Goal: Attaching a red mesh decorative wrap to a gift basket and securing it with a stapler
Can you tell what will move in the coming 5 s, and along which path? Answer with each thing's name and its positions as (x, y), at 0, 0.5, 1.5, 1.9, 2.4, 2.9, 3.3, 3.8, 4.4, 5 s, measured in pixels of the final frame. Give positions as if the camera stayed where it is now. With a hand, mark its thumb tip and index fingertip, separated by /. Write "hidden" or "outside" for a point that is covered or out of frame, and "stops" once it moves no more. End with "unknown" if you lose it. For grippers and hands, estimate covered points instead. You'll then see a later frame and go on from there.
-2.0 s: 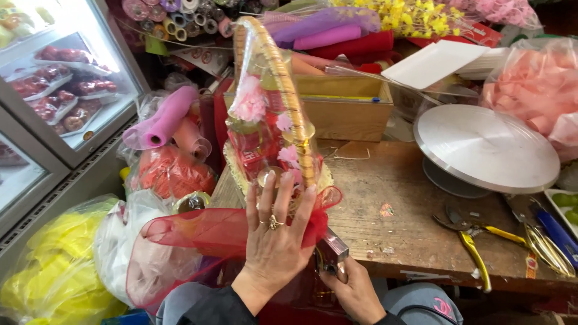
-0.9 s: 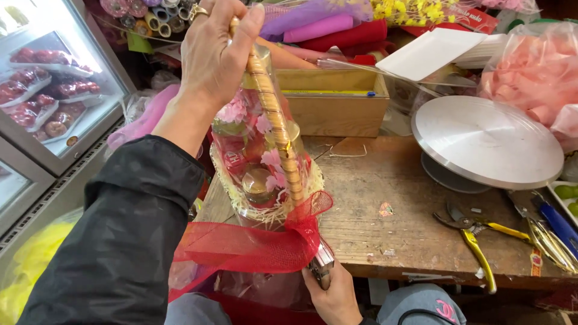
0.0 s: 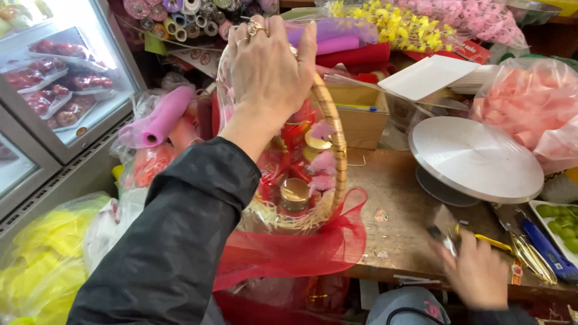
cellophane-wrapped wicker gift basket: (287, 149) (272, 136) stops
red mesh wrap: (294, 253) (294, 253) (288, 259) (277, 261) (261, 275) (274, 257) (257, 269) (242, 273) (266, 318) (257, 303)
left hand: (311, 28)/(281, 37) (106, 171)/(114, 179) (144, 273)/(155, 252) (137, 301)/(154, 282) outside/(142, 313) outside/(150, 290) outside/(135, 319) outside outside outside
right hand: (430, 245)/(455, 240) (396, 254)/(398, 246) outside outside outside outside outside (236, 254)/(223, 244) (240, 320)/outside (221, 272)/(226, 267)

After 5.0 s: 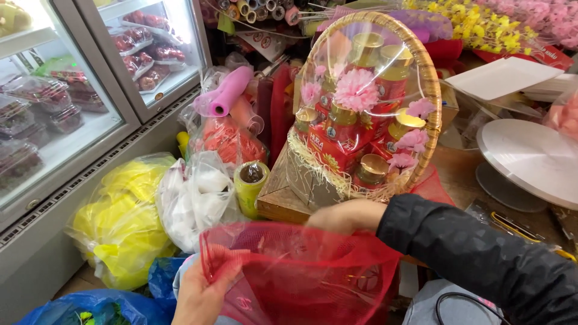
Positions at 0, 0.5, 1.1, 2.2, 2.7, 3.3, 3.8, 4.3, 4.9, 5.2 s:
red mesh wrap: (312, 266) (316, 251) (313, 235) (335, 231) (338, 231) (338, 228) (362, 226) (368, 221) (367, 218) (367, 216)
left hand: (240, 263)/(241, 258) (235, 253)/(238, 249) (243, 258)/(240, 255) (313, 261)/(309, 246) (309, 237)/(307, 232) (316, 245)/(308, 228) (350, 238)/(347, 227) (369, 224)/(372, 222) (366, 213)/(366, 210) (367, 212)/(365, 209)
right hand: (303, 226)/(302, 224) (317, 220)/(308, 181) (343, 243)/(350, 221) (316, 256)/(328, 227) (349, 262)/(363, 238) (367, 235)/(375, 208) (352, 256)/(370, 211) (375, 226)/(370, 210) (373, 223)/(372, 206) (383, 231)/(389, 212)

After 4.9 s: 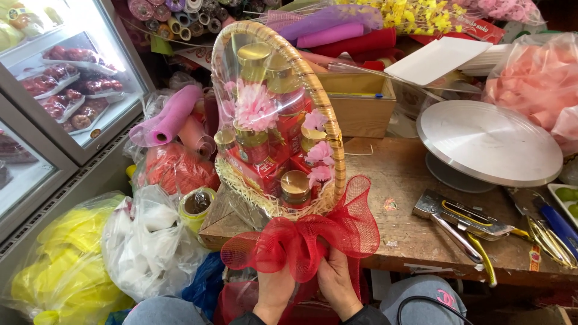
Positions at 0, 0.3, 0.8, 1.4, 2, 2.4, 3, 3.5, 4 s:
silver staple gun: (456, 219) (456, 219) (456, 219) (456, 219) (456, 219) (456, 219) (456, 219) (456, 219) (444, 216)
right hand: (309, 246)/(308, 226) (321, 253)/(328, 229) (323, 228)/(317, 218) (322, 230)/(330, 216) (324, 251)/(324, 240) (319, 241)/(318, 232) (317, 232)/(324, 220) (326, 250)/(336, 229) (436, 242)/(456, 210)

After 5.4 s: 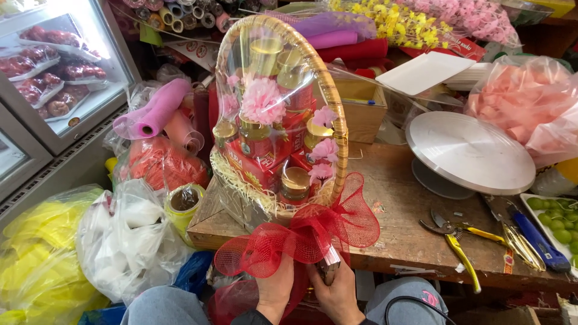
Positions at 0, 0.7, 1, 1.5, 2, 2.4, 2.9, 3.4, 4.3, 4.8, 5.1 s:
cellophane-wrapped wicker gift basket: (278, 125) (278, 125) (278, 125) (261, 116) (282, 129) stops
red mesh wrap: (298, 237) (285, 231) (276, 230) (283, 229) (312, 239) (306, 240) (328, 234) (329, 230) (325, 220) stops
silver staple gun: (330, 262) (396, 240) (413, 240) (413, 240) (413, 240) (413, 240) (413, 240) (413, 240) (413, 240) (414, 236) (407, 243)
left hand: (291, 239)/(289, 240) (271, 254)/(252, 226) (217, 239)/(220, 234) (223, 236)/(225, 230) (263, 243)/(264, 242) (260, 252)/(259, 248) (291, 276)/(298, 266) (305, 259)/(307, 250) (295, 229)/(294, 231) stops
right hand: (308, 263)/(321, 270) (381, 258)/(396, 252) (398, 206)/(409, 194) (285, 59)/(296, 41) (378, 105)/(379, 87) (285, 287)/(292, 249) (291, 287)/(294, 245) (306, 257)/(304, 241) (312, 241)/(317, 231) (387, 252)/(413, 230) (397, 263)/(410, 243)

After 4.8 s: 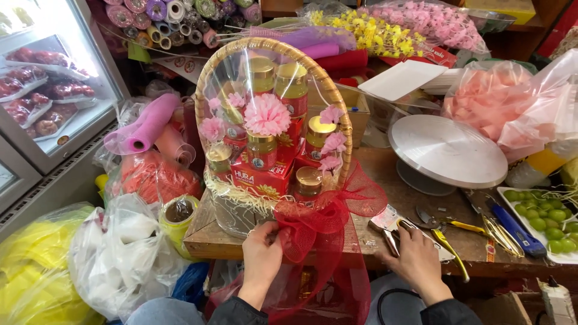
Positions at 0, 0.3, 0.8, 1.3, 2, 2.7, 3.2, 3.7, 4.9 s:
cellophane-wrapped wicker gift basket: (273, 137) (273, 137) (273, 137) (273, 137) (273, 137) (273, 137) (273, 137) (268, 130) (260, 148)
red mesh wrap: (321, 224) (321, 222) (323, 221) (325, 219) (325, 215) (327, 212) (320, 219) (320, 219) (297, 260)
silver staple gun: (402, 233) (395, 240) (315, 262) (310, 258) (304, 264) (291, 250) (368, 263) (407, 224) (407, 224)
left hand: (286, 231)/(290, 230) (286, 230)/(290, 230) (286, 231)/(289, 234) (284, 228)/(283, 228) (281, 220)/(283, 226) (281, 220)/(280, 225) (248, 236)/(245, 231) (242, 206)/(208, 194) (282, 311)/(287, 294)
right hand: (377, 249)/(400, 227) (387, 258)/(398, 239) (308, 282)/(318, 265) (297, 271)/(308, 256) (295, 279)/(307, 259) (292, 263)/(300, 252) (347, 273)/(363, 260) (347, 165)/(334, 159) (285, 313)/(279, 306)

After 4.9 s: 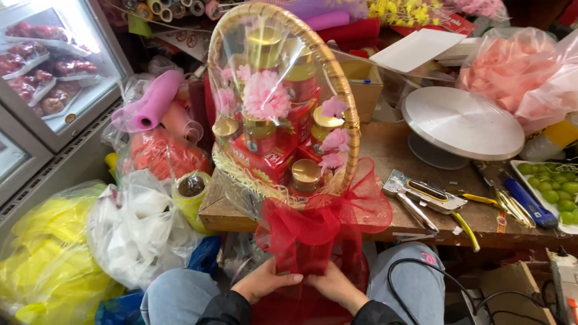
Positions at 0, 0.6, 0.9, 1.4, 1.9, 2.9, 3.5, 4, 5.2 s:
red mesh wrap: (312, 230) (311, 228) (312, 229) (302, 237) (291, 233) (315, 225) (317, 225) (316, 223) (318, 227)
gold-handled scissors: (508, 200) (508, 200) (508, 200) (508, 200) (512, 194) (389, 267) (363, 259) (350, 260) (362, 276)
left hand: (301, 274)/(304, 260) (310, 277)/(308, 261) (318, 279)/(314, 258) (313, 261)/(307, 248) (314, 257)/(299, 241) (316, 254)/(312, 241) (316, 256)/(309, 239) (321, 264)/(316, 252) (303, 280)/(296, 266)
right hand: (302, 278)/(296, 271) (333, 261)/(330, 246) (317, 273)/(316, 265) (387, 248)/(383, 242) (524, 206)/(524, 202) (405, 314)/(407, 260) (378, 295)/(378, 250) (367, 304)/(363, 250) (375, 296)/(383, 281)

